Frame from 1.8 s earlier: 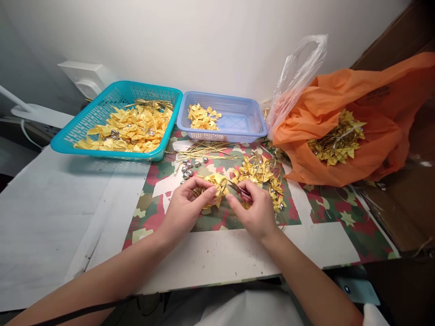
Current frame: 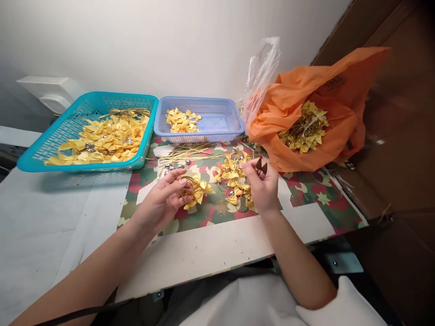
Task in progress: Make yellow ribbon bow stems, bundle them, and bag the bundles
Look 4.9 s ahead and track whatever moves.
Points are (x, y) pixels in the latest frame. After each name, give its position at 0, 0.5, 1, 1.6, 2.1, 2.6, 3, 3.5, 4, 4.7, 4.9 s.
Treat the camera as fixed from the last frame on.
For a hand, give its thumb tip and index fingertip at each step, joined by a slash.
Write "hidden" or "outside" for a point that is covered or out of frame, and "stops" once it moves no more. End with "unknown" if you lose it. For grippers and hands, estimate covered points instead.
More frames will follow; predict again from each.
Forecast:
dark thread snips: (261, 168) (143, 263) (222, 225) (266, 200) (259, 206) (264, 201) (224, 187) (220, 190) (218, 192) (231, 186) (236, 183)
yellow ribbon bow stem: hidden hidden hidden hidden (239, 201) (237, 196) (208, 188) (205, 185) (205, 185) (211, 192) (212, 190)
left hand: (191, 183)/(186, 173) (189, 178)/(185, 172) (192, 178)/(185, 170) (198, 185)/(199, 177) (199, 185)/(198, 179) (211, 199)/(211, 193) (203, 187)/(203, 194) (202, 186)/(202, 197) (200, 188)/(197, 204) (209, 192)/(209, 189) (210, 192)/(208, 187)
right hand: (242, 165)/(242, 177) (108, 272)/(78, 297) (203, 237)/(191, 245) (257, 198)/(259, 204) (254, 210)/(246, 196) (244, 199)/(242, 198) (204, 196)/(205, 192) (220, 193)/(218, 194) (216, 195)/(216, 192) (212, 189)/(213, 195) (215, 187)/(214, 191)

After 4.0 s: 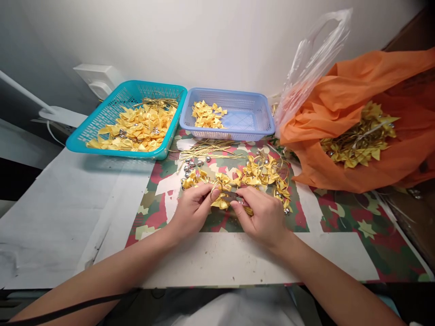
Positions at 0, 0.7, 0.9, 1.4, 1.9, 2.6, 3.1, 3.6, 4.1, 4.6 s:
dark thread snips: (237, 197) (253, 194) (259, 191) (253, 182) (237, 194) (239, 199) stops
bundle of yellow ribbon bow stems: (212, 191) (214, 193) (214, 193) (220, 195) (220, 198) (220, 197) (220, 197) (222, 200) (223, 203) (223, 204)
yellow ribbon bow stem: (223, 187) (229, 196) (230, 194) (227, 188) (221, 187) (228, 192) (227, 194) (223, 191) (222, 193) (221, 195)
left hand: (218, 189)/(213, 206) (226, 196)/(227, 192) (228, 196)/(226, 189) (228, 196)/(226, 181) (225, 195)/(221, 179) (226, 206)/(225, 190) (225, 204)/(227, 190) (227, 200)/(221, 186) (230, 202)/(223, 190) (231, 204)/(225, 192)
right hand: (234, 201)/(234, 196) (231, 194)/(231, 199) (235, 192)/(232, 196) (249, 188)/(237, 187) (237, 196)/(239, 205) (239, 202)/(237, 207) (237, 203)/(238, 209) (236, 203)/(237, 203) (236, 199)/(238, 203) (236, 198)/(238, 208)

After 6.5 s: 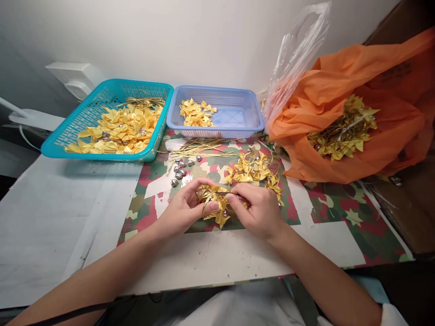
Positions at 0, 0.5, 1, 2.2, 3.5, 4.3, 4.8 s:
dark thread snips: (229, 195) (260, 225) (254, 189) (257, 212) (271, 184) (252, 202) (264, 194)
bundle of yellow ribbon bow stems: (213, 204) (204, 194) (208, 196) (198, 183) (215, 199) (208, 209) (210, 205)
yellow ribbon bow stem: hidden hidden hidden (249, 204) (225, 194) (215, 201) (217, 196)
left hand: (220, 204)/(214, 190) (212, 201)/(210, 191) (214, 200)/(210, 184) (190, 174)/(186, 163) (218, 203)/(214, 202) (205, 190)/(211, 198) (218, 203)/(205, 201)
right hand: (229, 195)/(234, 205) (241, 211)/(248, 222) (238, 195)/(243, 199) (261, 219)/(273, 222) (244, 198)/(262, 200) (229, 202)/(250, 211) (258, 207)/(253, 206)

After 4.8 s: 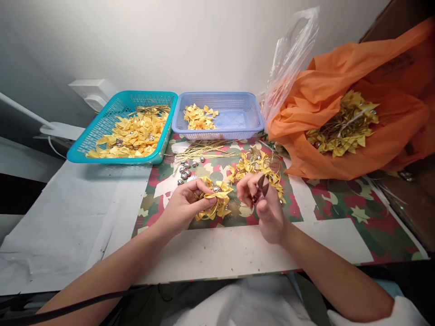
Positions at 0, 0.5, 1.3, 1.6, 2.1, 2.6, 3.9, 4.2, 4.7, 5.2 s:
dark thread snips: (261, 189) (226, 194) (226, 194) (226, 194) (242, 188) (241, 185) (231, 197) (244, 194) (233, 198) (234, 194)
bundle of yellow ribbon bow stems: (213, 202) (210, 203) (212, 203) (212, 202) (212, 199) (214, 206) (206, 195) (207, 195) (213, 205) (213, 198)
yellow ribbon bow stem: (219, 193) (212, 189) (213, 188) (212, 188) (208, 187) (220, 193) (220, 188) (219, 190) (223, 191) hidden
left hand: (220, 199)/(208, 198) (217, 193)/(206, 196) (216, 195)/(205, 198) (218, 195)/(207, 198) (209, 184)/(204, 193) (220, 196)/(215, 199) (217, 198)/(220, 189) (217, 197)/(218, 188) (221, 202)/(218, 195) (221, 197)/(214, 177)
right hand: (255, 201)/(252, 201) (221, 201)/(229, 205) (220, 199)/(234, 207) (220, 199)/(238, 209) (232, 193)/(240, 199) (227, 184)/(229, 195) (226, 198)/(236, 204) (227, 201)/(233, 190) (231, 199)/(226, 199) (227, 196)/(228, 195)

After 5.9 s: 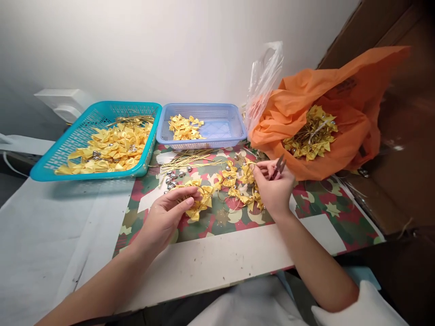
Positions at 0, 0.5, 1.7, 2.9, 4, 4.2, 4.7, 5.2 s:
dark thread snips: (278, 169) (285, 162) (250, 186) (236, 203) (249, 185) (269, 167) (247, 178) (247, 177)
bundle of yellow ribbon bow stems: (197, 199) (197, 199) (202, 207) (201, 208) (195, 201) stops
yellow ribbon bow stem: (246, 174) (248, 179) (219, 212) (209, 210) hidden hidden hidden hidden
yellow ribbon bow stem: hidden hidden hidden hidden (235, 189) (236, 189) (227, 189) (221, 191)
left hand: (197, 199)/(196, 192) (198, 198)/(198, 189) (214, 217)/(211, 220) (208, 212)/(208, 194) (193, 194)/(188, 189) (196, 196)/(194, 190) (200, 197)/(198, 191) (202, 203)/(200, 191)
right hand: (256, 166)/(269, 179) (260, 164)/(273, 174) (225, 198)/(240, 203) (205, 218)/(234, 211) (244, 194)/(256, 193) (242, 185)/(265, 183) (231, 190)/(248, 191) (223, 193)/(244, 193)

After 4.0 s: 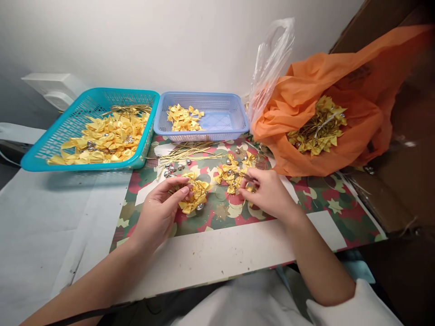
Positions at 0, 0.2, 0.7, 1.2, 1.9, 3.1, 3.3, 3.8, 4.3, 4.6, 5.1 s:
dark thread snips: (251, 180) (273, 162) (249, 173) (249, 172) (233, 195) (259, 175) (255, 173) (251, 183) (257, 200) (248, 199) (248, 200)
bundle of yellow ribbon bow stems: (194, 195) (194, 194) (195, 195) (197, 196) (199, 199) (196, 192) (194, 195) (200, 195) stops
yellow ribbon bow stem: (236, 184) (237, 183) (227, 183) (221, 185) (207, 202) hidden hidden hidden hidden hidden hidden
yellow ribbon bow stem: hidden hidden hidden hidden hidden (221, 198) (215, 197) (214, 202) (215, 204) (214, 206) (223, 218)
left hand: (192, 188)/(187, 183) (195, 190)/(193, 183) (199, 191)/(198, 185) (201, 197)/(200, 184) (209, 206)/(203, 179) (199, 194)/(198, 181) (213, 209)/(210, 188) (212, 207)/(211, 199) (211, 206)/(205, 209) (211, 210)/(210, 201) (201, 194)/(199, 186)
right hand: (245, 189)/(257, 188) (243, 179)/(268, 178) (231, 185)/(249, 185) (223, 187)/(245, 188) (212, 200)/(233, 205) (232, 184)/(253, 191) (231, 185)/(246, 192) (225, 195)/(242, 201) (231, 215)/(252, 210) (226, 209)/(244, 207) (225, 209)/(244, 208)

